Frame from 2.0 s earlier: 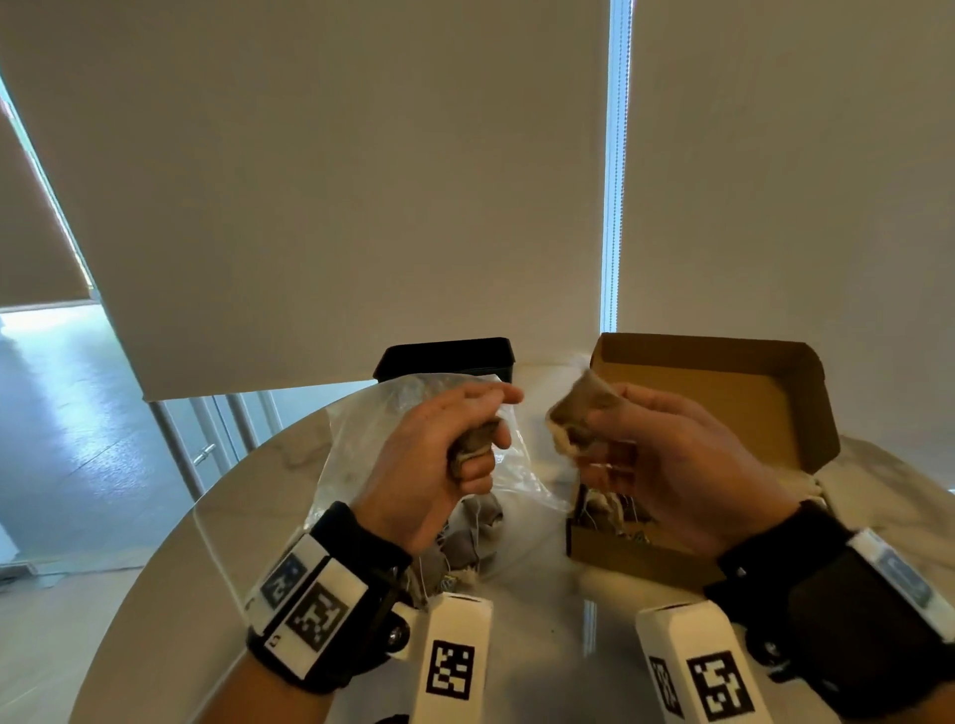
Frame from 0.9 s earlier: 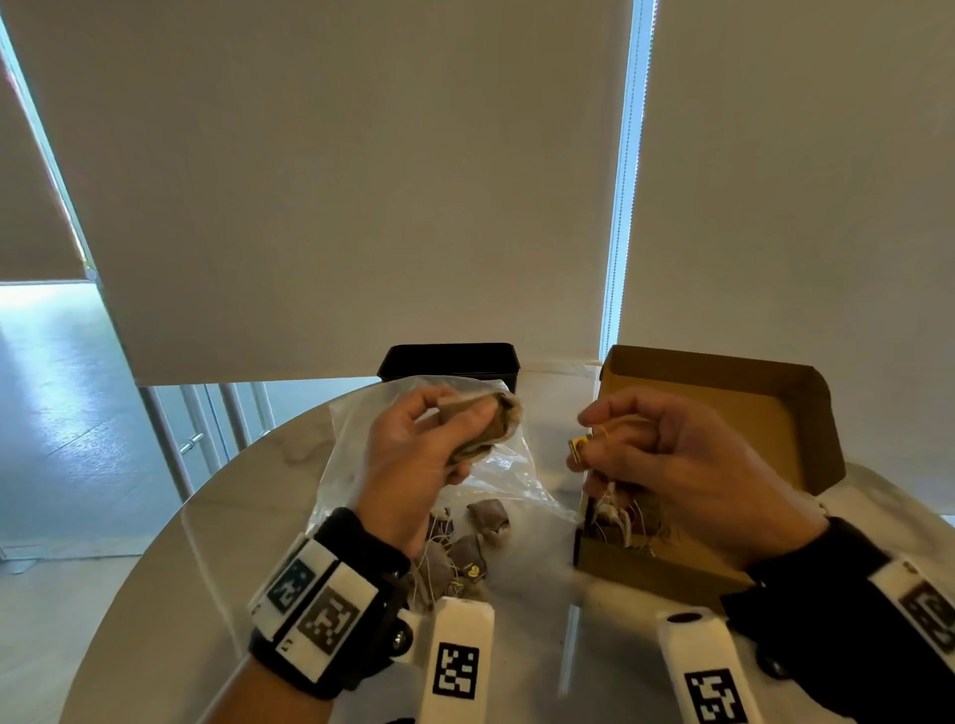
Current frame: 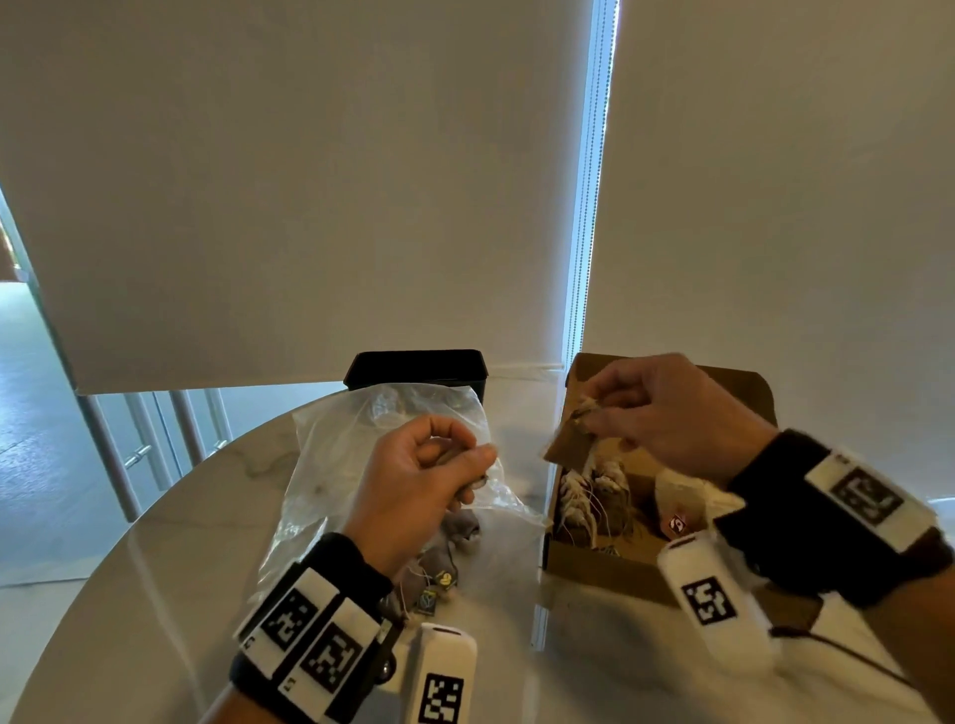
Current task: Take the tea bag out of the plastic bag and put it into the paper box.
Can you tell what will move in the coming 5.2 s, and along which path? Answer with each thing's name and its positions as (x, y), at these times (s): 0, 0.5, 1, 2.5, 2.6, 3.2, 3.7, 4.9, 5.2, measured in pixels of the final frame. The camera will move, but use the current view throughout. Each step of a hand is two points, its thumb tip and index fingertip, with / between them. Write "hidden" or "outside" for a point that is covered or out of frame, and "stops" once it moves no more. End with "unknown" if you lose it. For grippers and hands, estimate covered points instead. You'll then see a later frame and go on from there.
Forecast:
brown tea bag: (573, 439) (617, 493) (607, 499) hidden hidden hidden hidden hidden hidden
brown tea bag: (443, 458) (446, 456) (450, 463) (509, 448) (511, 445) (492, 441) (483, 477) (574, 488) (624, 503)
left hand: (493, 451)/(480, 448) (477, 471)/(476, 459) (487, 474)/(485, 464) (457, 446)/(466, 426) (462, 454)/(469, 433) (487, 441)/(500, 440) (482, 462)/(491, 462) (515, 506)/(503, 471) (456, 503)/(441, 482)
right hand: (579, 416)/(574, 405) (623, 493)/(620, 488) (598, 499)/(595, 475) (509, 464)/(504, 456) (513, 461)/(507, 455) (427, 566)/(427, 555) (537, 502)/(516, 513) (561, 471)/(556, 460) (625, 504)/(622, 500)

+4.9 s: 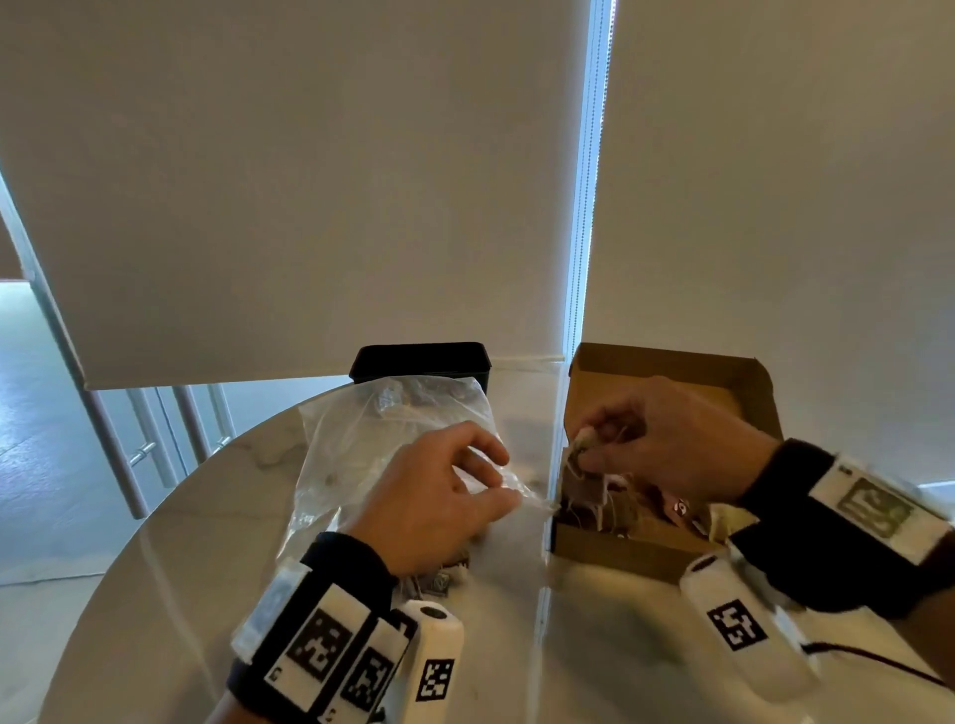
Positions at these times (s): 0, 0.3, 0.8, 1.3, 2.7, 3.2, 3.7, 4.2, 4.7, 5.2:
brown tea bag: (582, 470) (629, 486) (617, 494) (616, 495) hidden hidden hidden hidden hidden hidden
bunch of tea bags: (440, 578) (440, 578) (440, 578) (440, 578) (398, 582) (375, 542) (393, 567) (437, 499) (442, 492) (369, 452)
brown tea bag: hidden hidden hidden hidden hidden hidden (456, 583) (500, 605) stops
left hand: (526, 488)/(514, 455) (468, 487)/(453, 467) (468, 485)/(462, 475) (476, 487)/(467, 479) (377, 518)/(428, 488) (361, 512)/(406, 423) (421, 516)/(438, 460) (527, 583)/(507, 489) (498, 450)/(504, 429) (440, 421)/(442, 423)
right hand: (569, 455)/(564, 444) (630, 487)/(627, 483) (627, 500)/(616, 501) (615, 529)/(602, 463) (468, 584)/(430, 553) (419, 587)/(401, 545) (422, 524)/(425, 504) (443, 445)/(452, 436) (448, 462)/(455, 439) (511, 612)/(462, 601)

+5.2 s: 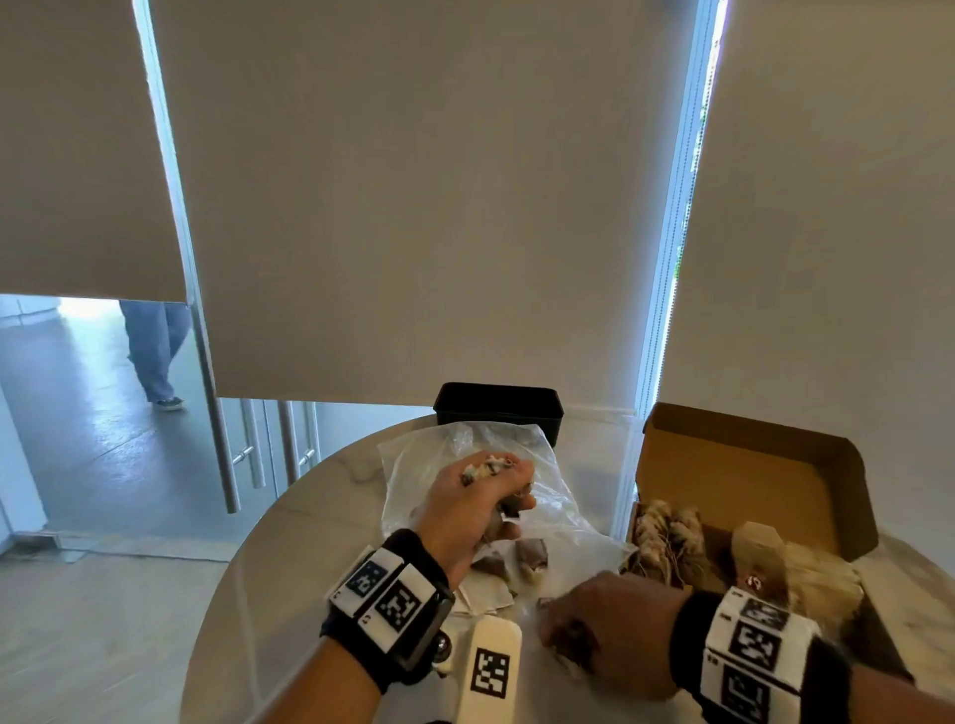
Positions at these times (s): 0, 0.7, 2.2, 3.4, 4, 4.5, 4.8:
bunch of tea bags: (489, 481) (546, 487) (504, 448) (529, 485) (529, 490) stops
brown tea bag: (570, 642) (627, 481) (564, 438) (712, 550) (693, 568) stops
left hand: (527, 462)/(528, 464) (591, 481)/(598, 484) (548, 443)/(552, 456) (576, 496)/(579, 489) (577, 500)/(575, 475) (578, 505)/(577, 480) (571, 505)/(573, 483)
right hand: (578, 651)/(531, 632) (622, 461)/(619, 482) (676, 519)/(680, 524) (699, 524)/(707, 535) (689, 553)/(682, 551) (690, 559)/(687, 540) (714, 524)/(715, 520)

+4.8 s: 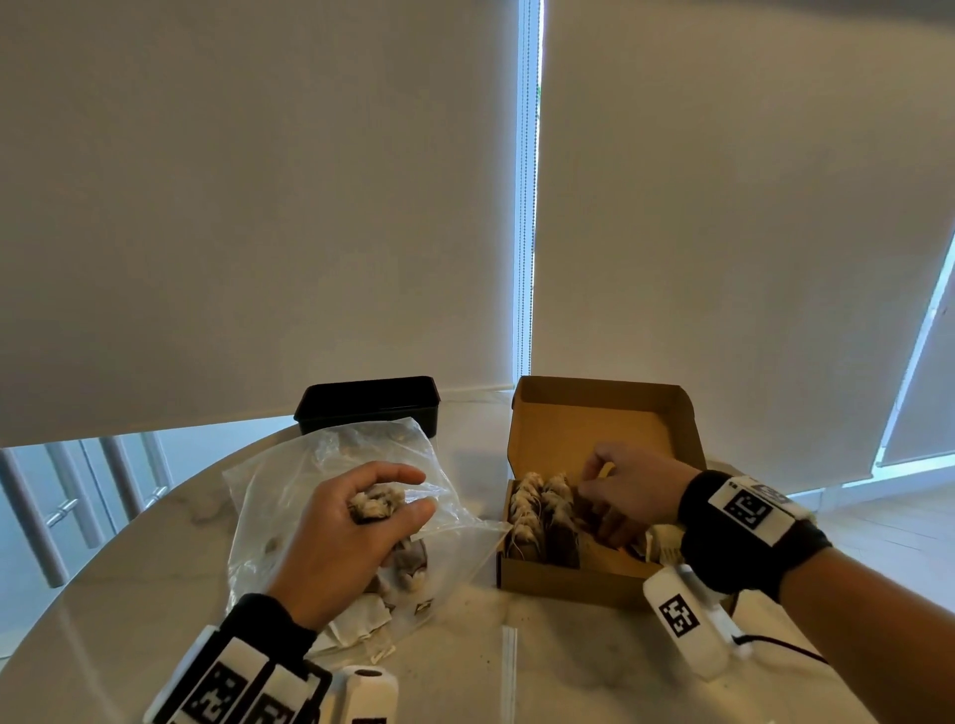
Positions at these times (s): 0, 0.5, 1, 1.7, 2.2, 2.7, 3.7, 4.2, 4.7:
bunch of tea bags: (376, 505) (379, 505) (427, 534) (419, 528) (406, 524) (401, 514) (313, 486) (280, 472) (287, 476)
brown tea bag: hidden hidden hidden (490, 496) (506, 463) (527, 471) (591, 417) (582, 449) (579, 465)
left hand: (428, 505)/(429, 481) (435, 506)/(433, 484) (472, 566)/(461, 478) (459, 527)/(466, 501) (427, 519)/(459, 502) (397, 515)/(424, 514) (363, 469)/(336, 498) (323, 452)/(297, 473) (333, 459)/(315, 431)
right hand: (576, 488)/(577, 483) (579, 489)/(568, 482) (410, 531)/(396, 487) (501, 471)/(484, 480) (532, 451)/(521, 445) (546, 459)/(532, 433) (616, 404)/(607, 403) (592, 423)/(591, 415) (588, 435)/(586, 429)

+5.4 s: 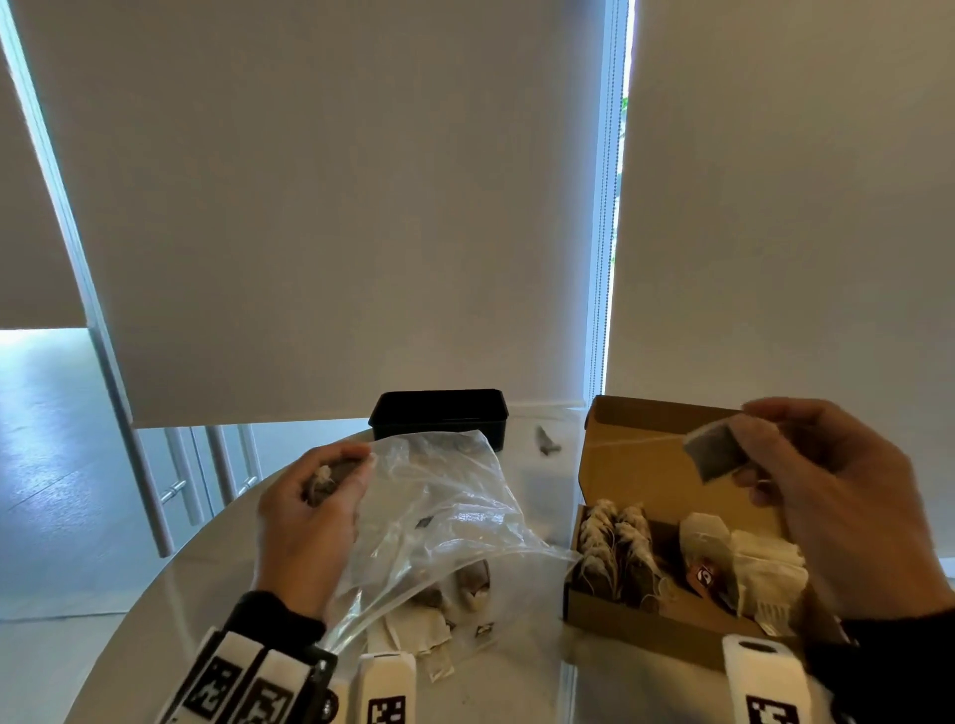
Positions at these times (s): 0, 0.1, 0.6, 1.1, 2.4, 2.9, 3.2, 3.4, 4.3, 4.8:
bunch of tea bags: (330, 481) (336, 483) (427, 517) (471, 538) (425, 516) (423, 522) (425, 524) (428, 525) (429, 524) (449, 528)
brown tea bag: (716, 449) (703, 460) (629, 495) (560, 509) (629, 482) (650, 573) (643, 577) (643, 564) (632, 581) (632, 581)
left hand: (371, 466)/(378, 455) (377, 473)/(383, 460) (489, 502)/(497, 506) (538, 525)/(549, 532) (485, 510)/(483, 499) (475, 513)/(477, 503) (478, 518)/(481, 507) (480, 520)/(482, 508) (480, 515)/(483, 506) (489, 525)/(506, 498)
right hand: (736, 427)/(735, 412) (725, 438)/(719, 418) (659, 469)/(638, 448) (557, 544)/(550, 480) (641, 463)/(637, 443) (644, 554)/(637, 543) (633, 574)/(625, 561) (629, 577)/(619, 541) (639, 551)/(633, 569) (614, 506)/(606, 487)

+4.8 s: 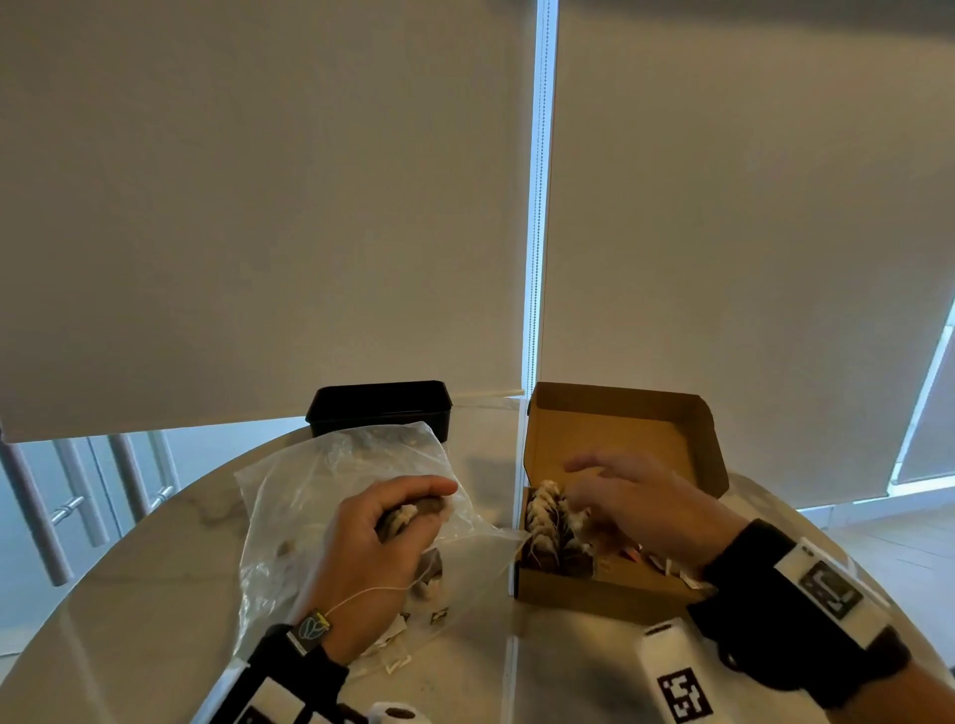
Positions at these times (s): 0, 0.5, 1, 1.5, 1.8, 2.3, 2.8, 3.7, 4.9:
bunch of tea bags: (403, 518) (392, 522) (413, 528) (311, 479) (318, 485) (357, 499) (369, 503) (361, 499) (362, 499)
brown tea bag: hidden (483, 496) (476, 528) (379, 458) (385, 459) (422, 473) (469, 470) (582, 553) (579, 550)
left hand: (443, 511)/(459, 484) (452, 511)/(444, 465) (476, 521)/(486, 516) (359, 464)/(373, 453) (368, 463)/(375, 459) (407, 479)/(412, 473) (419, 487)/(424, 477) (413, 485)/(418, 482) (415, 485)/(420, 484)
right hand: (559, 485)/(551, 467) (500, 481)/(492, 487) (491, 528)/(482, 529) (509, 560)/(513, 568) (538, 532)/(531, 522) (439, 445)/(431, 410) (484, 443)/(480, 442) (572, 547)/(553, 528) (573, 559)/(565, 541)

